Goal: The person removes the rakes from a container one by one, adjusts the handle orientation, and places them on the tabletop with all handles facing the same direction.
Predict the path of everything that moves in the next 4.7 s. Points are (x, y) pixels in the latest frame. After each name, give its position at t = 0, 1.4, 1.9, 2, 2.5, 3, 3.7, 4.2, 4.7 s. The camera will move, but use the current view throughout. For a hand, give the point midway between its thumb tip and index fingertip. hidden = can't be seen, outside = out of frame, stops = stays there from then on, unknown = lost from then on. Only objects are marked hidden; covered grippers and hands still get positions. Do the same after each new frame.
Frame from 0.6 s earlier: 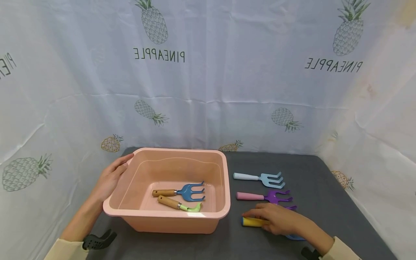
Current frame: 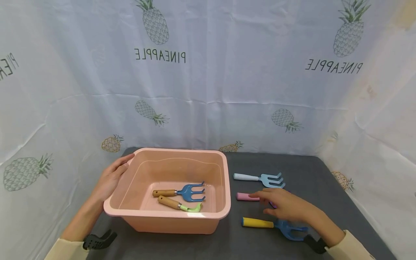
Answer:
right hand: (257, 207) (222, 169) (210, 162) (206, 160) (180, 159) (161, 168) (159, 181) (160, 185) (163, 187)

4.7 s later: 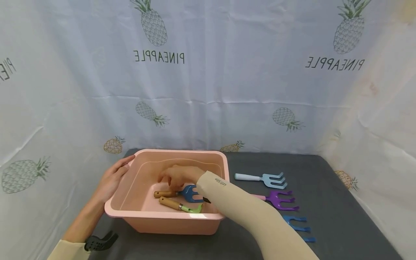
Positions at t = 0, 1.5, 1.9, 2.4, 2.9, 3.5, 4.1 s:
blue hand rake with wooden handle: (181, 193) (182, 190) (182, 188) (179, 183) (180, 178) (184, 171) (193, 166)
right hand: (163, 188) (161, 190) (159, 188) (156, 183) (156, 178) (160, 169) (172, 161)

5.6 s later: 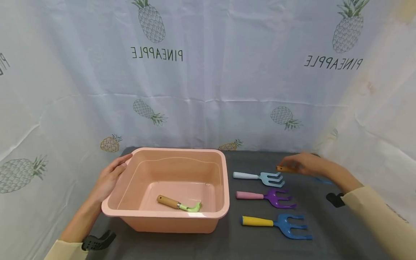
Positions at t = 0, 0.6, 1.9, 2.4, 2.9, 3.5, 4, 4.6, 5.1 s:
blue hand rake with wooden handle: (306, 174) (315, 182) stops
right hand: (290, 170) (307, 181) (302, 185) (299, 176) (280, 163) (246, 153) (210, 150) (176, 158) (160, 170)

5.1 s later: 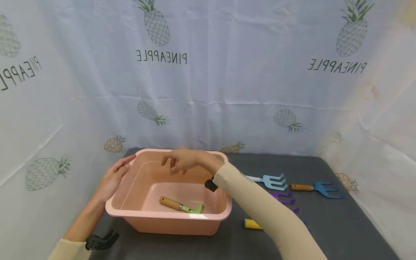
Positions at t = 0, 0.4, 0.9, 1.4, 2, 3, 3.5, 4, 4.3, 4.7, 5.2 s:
green hand rake with wooden handle: (182, 207) (182, 207) (182, 207) (182, 207) (182, 201) (180, 184) (178, 176) (176, 167) (184, 161) (219, 159) (267, 173)
right hand: (164, 172) (161, 180) (160, 192) (163, 203) (164, 203) (159, 186) (158, 175) (155, 167) (161, 161) (194, 159) (246, 171)

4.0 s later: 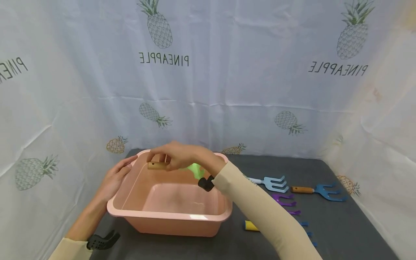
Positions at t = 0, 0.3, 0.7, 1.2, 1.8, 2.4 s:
green hand rake with wooden handle: (177, 168) (185, 162) (220, 159) (268, 174) (315, 194) (331, 208)
right hand: (157, 167) (163, 161) (195, 159) (246, 172) (299, 193) (315, 211)

